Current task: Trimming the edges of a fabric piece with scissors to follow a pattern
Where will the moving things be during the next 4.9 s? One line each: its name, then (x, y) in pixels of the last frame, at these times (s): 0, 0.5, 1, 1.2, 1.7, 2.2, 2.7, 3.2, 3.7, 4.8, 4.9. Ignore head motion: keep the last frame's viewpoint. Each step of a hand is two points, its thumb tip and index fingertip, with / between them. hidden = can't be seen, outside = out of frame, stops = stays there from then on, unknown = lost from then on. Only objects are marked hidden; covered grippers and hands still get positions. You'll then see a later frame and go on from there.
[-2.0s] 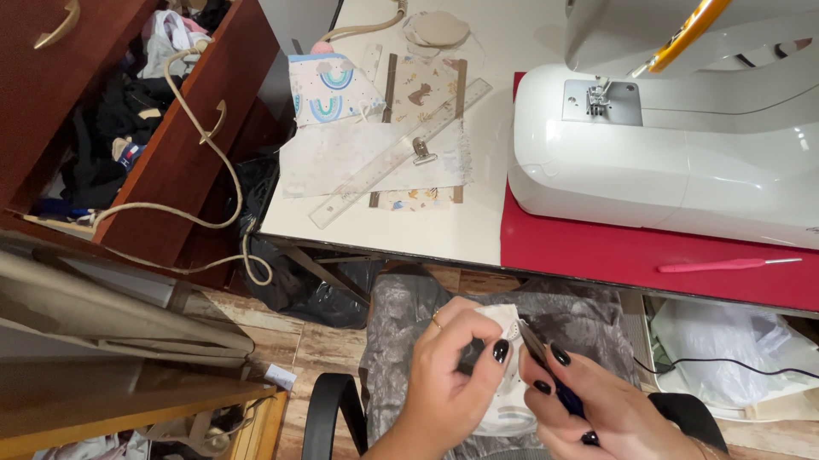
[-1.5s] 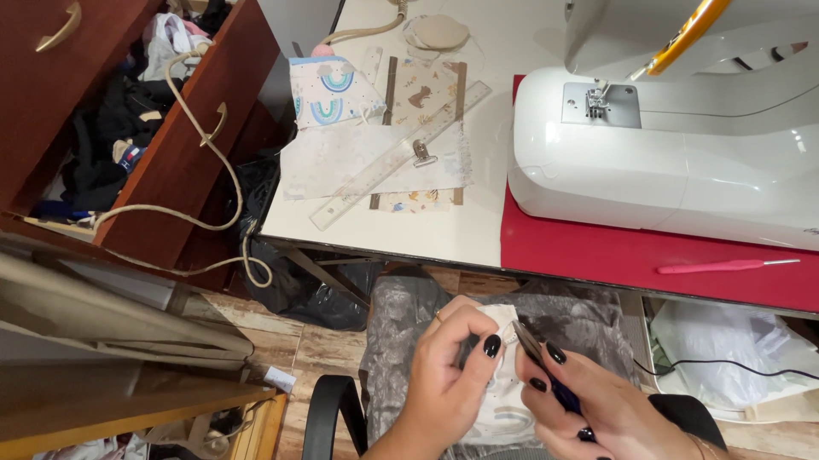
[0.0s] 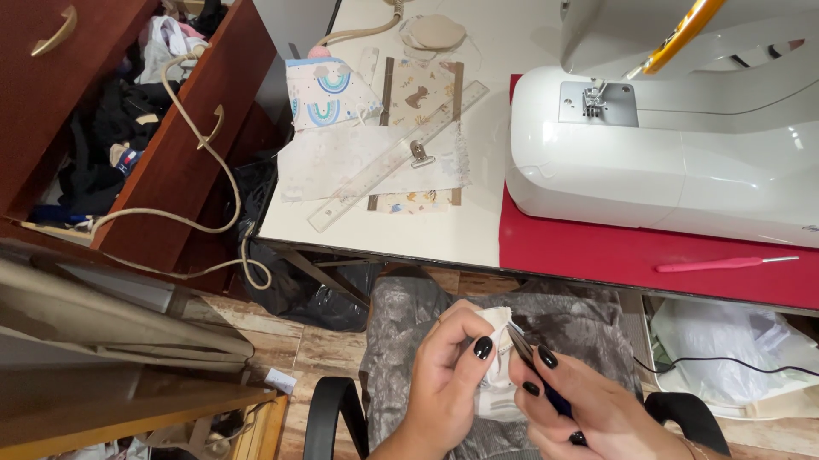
small white fabric piece: (498, 365) (496, 366) (495, 364) (498, 362) (499, 364) (517, 365) (526, 369) (519, 359) (506, 349) stops
thread snips with dark blue handle: (536, 365) (535, 368) (536, 368) (537, 368) (538, 368) (572, 341) (564, 340) (629, 364) (548, 382) stops
left hand: (487, 337)/(490, 357) (484, 337)/(489, 357) (487, 339)/(489, 361) (486, 341)/(489, 361) (488, 339)/(488, 358) (499, 346)/(501, 363) (526, 347)/(515, 355) (498, 339)/(499, 353) (501, 351)/(501, 358) stops
right hand: (535, 352)/(519, 390) (534, 353)/(522, 395) (534, 354)/(520, 394) (534, 353)/(521, 396) (533, 352)/(531, 400) (533, 351)/(529, 330) (530, 335)/(531, 354) (635, 325)/(597, 378) (551, 367)/(542, 411) stops

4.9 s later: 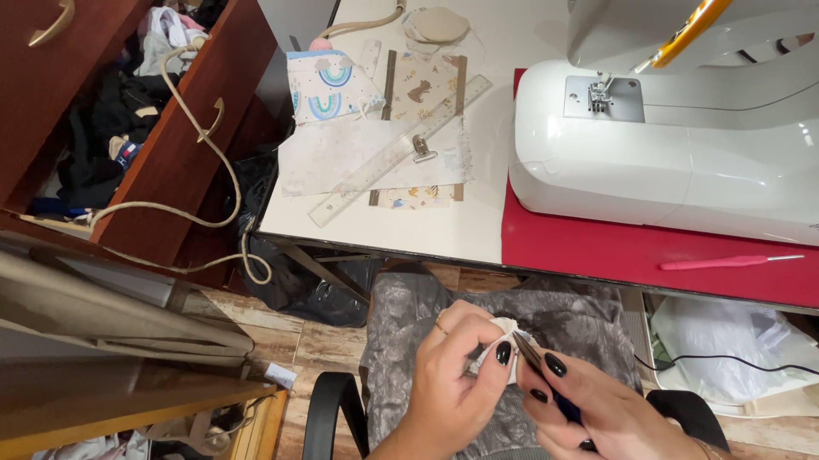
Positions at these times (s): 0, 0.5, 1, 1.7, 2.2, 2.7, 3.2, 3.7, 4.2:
small white fabric piece: (503, 342) (499, 342) (518, 340) outside outside hidden hidden hidden outside
thread snips with dark blue handle: (544, 376) (542, 373) (558, 376) outside outside hidden hidden hidden outside
left hand: (501, 342)/(502, 353) (495, 345)/(494, 355) (518, 343)/(509, 354) outside/(817, 440) outside unknown
right hand: (544, 361)/(541, 402) (536, 355)/(543, 402) (558, 358)/(544, 397) (763, 450)/(763, 455) outside unknown

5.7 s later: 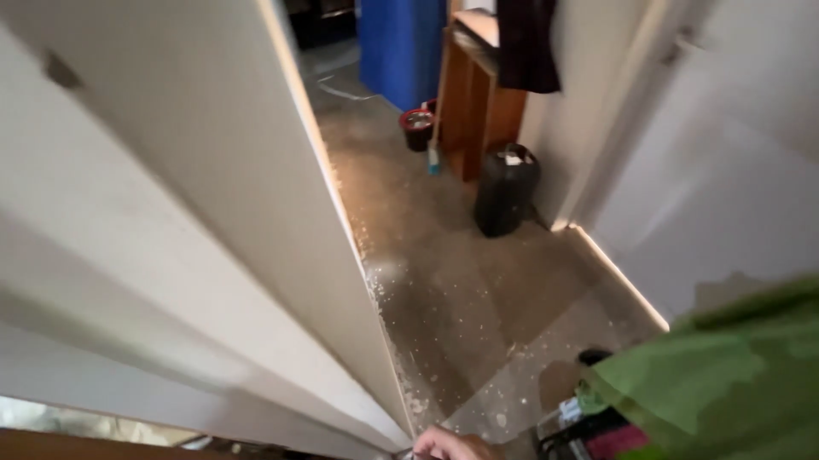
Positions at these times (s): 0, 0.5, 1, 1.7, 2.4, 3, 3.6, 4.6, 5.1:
thread snips with dark blue handle: hidden hidden (494, 430) outside outside outside outside outside outside

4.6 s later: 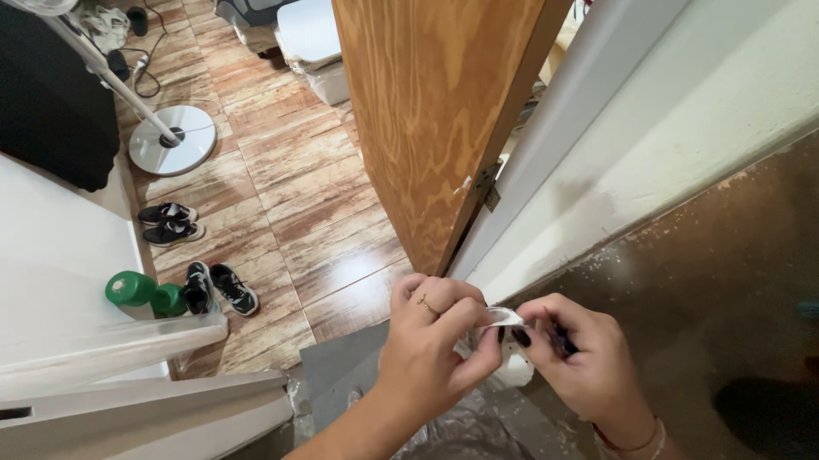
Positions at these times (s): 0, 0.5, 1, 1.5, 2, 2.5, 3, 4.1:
small white fabric piece: (507, 345) (512, 351) (498, 340) (547, 360) outside outside outside outside
thread snips with dark blue handle: (561, 340) (549, 321) (537, 320) (599, 348) outside outside outside outside
left hand: (489, 322)/(484, 329) (491, 319)/(496, 325) (501, 319)/(496, 321) (555, 358)/(544, 354) outside outside outside outside
right hand: (518, 329)/(519, 330) (527, 323)/(526, 340) (514, 322)/(516, 342) (570, 347)/(571, 364) outside outside outside outside

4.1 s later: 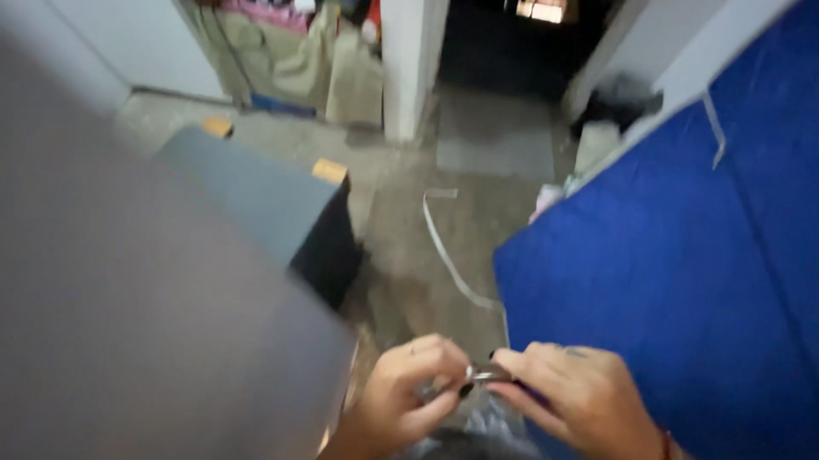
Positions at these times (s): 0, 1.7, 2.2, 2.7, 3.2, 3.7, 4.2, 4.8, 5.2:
small white fabric piece: (466, 383) outside outside outside (598, 64) (667, 321) outside hidden hidden
thread snips with dark blue handle: (496, 374) hidden hidden hidden hidden hidden outside hidden hidden
left hand: (458, 383)/(455, 390) outside outside outside (621, 67)/(614, 70) (692, 348)/(687, 341) outside unknown

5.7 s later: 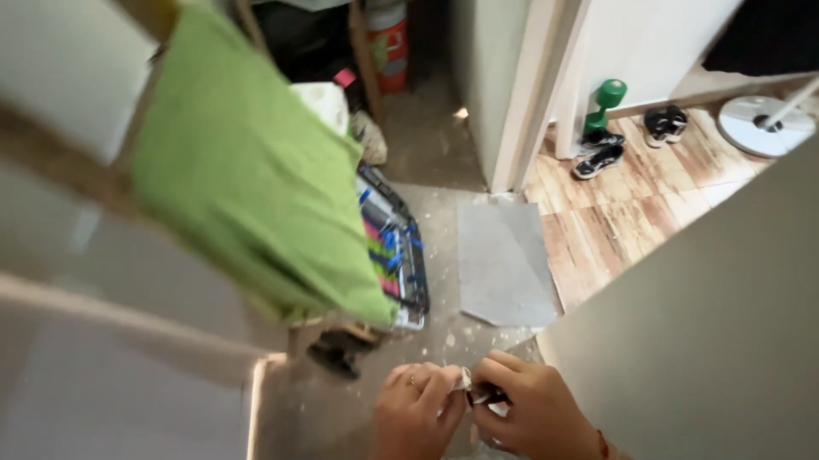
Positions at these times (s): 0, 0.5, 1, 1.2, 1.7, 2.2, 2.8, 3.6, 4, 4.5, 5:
small white fabric piece: (462, 383) (452, 158) (595, 49) (694, 23) outside outside outside outside outside outside outside
thread snips with dark blue handle: (489, 395) (465, 142) (617, 41) (723, 26) outside outside outside outside outside outside outside
left hand: (456, 381)/(456, 376) (441, 170)/(442, 159) (583, 65)/(589, 59) (690, 28)/(702, 25) outside outside outside outside outside outside outside
right hand: (489, 402)/(488, 399) (467, 148)/(481, 143) (614, 41)/(623, 43) (712, 26)/(718, 16) outside outside outside outside outside outside outside

